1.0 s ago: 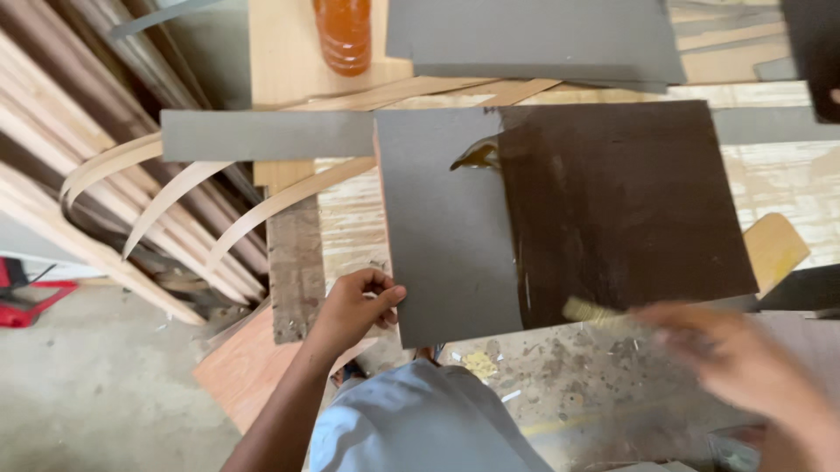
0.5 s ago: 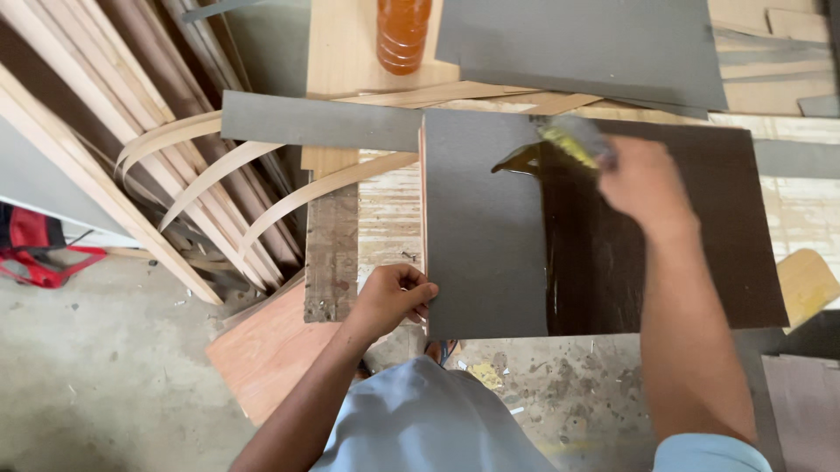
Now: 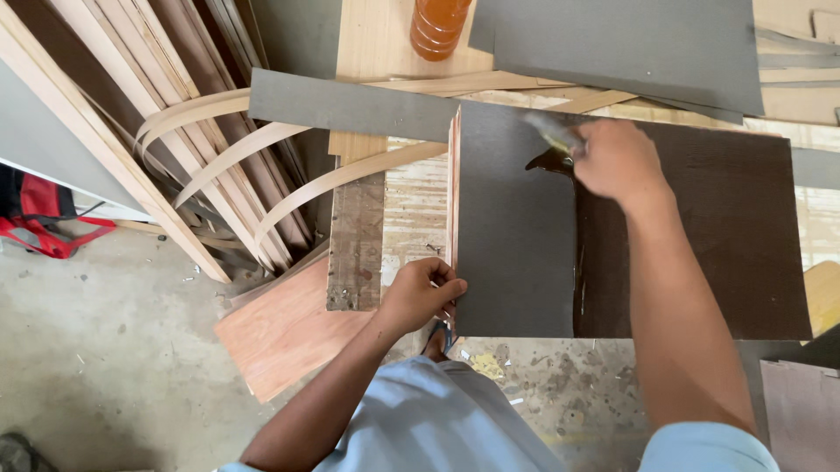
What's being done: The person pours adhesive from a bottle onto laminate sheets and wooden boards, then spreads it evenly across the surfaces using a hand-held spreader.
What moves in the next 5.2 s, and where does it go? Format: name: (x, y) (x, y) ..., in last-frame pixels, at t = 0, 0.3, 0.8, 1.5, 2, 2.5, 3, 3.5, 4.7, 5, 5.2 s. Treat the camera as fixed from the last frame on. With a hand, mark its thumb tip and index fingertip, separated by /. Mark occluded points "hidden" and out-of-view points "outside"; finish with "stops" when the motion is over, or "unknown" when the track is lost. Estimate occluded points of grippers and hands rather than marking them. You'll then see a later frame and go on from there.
flat grey glue spreader: (556, 135) (552, 144) (555, 223) (542, 145) (550, 138) (570, 364) (555, 151) (508, 129) (496, 169) (525, 156) (490, 179)
right hand: (580, 165)/(578, 161) (595, 177)/(566, 156) (604, 241)/(569, 225) (565, 178)/(540, 146) (597, 168)/(563, 146) (597, 379)/(579, 363) (588, 176)/(581, 171) (516, 132)/(516, 138) (532, 189)/(528, 182) (558, 181)/(556, 170) (526, 205)/(515, 195)

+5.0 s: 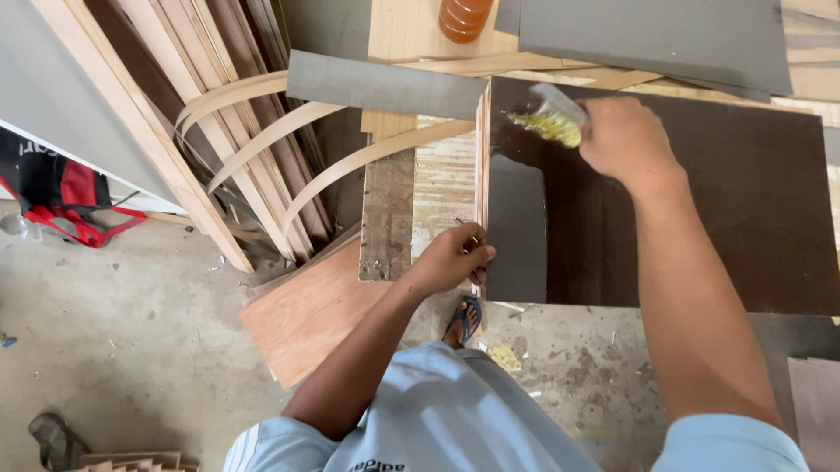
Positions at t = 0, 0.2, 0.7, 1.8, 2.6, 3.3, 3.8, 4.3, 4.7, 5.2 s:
flat grey glue spreader: (554, 115) (520, 138) (519, 298) (682, 127) (710, 142) (537, 173) (695, 195) (656, 239) (647, 254) (455, 289)
left hand: (489, 252)/(487, 254) (489, 253)/(486, 254) (488, 218)/(486, 219) (487, 220)/(487, 230) (490, 250)/(487, 253) (482, 247)/(483, 246) (484, 248)/(484, 256) (491, 254)/(488, 260) (490, 256)/(487, 260) (394, 187)/(406, 188)
right hand: (588, 138)/(584, 130) (556, 162)/(543, 154) (564, 328)/(528, 305) (677, 129)/(690, 145) (707, 166)/(706, 156) (552, 215)/(557, 215) (683, 217)/(689, 225) (716, 280)/(669, 243) (663, 286)/(657, 297) (483, 318)/(489, 322)

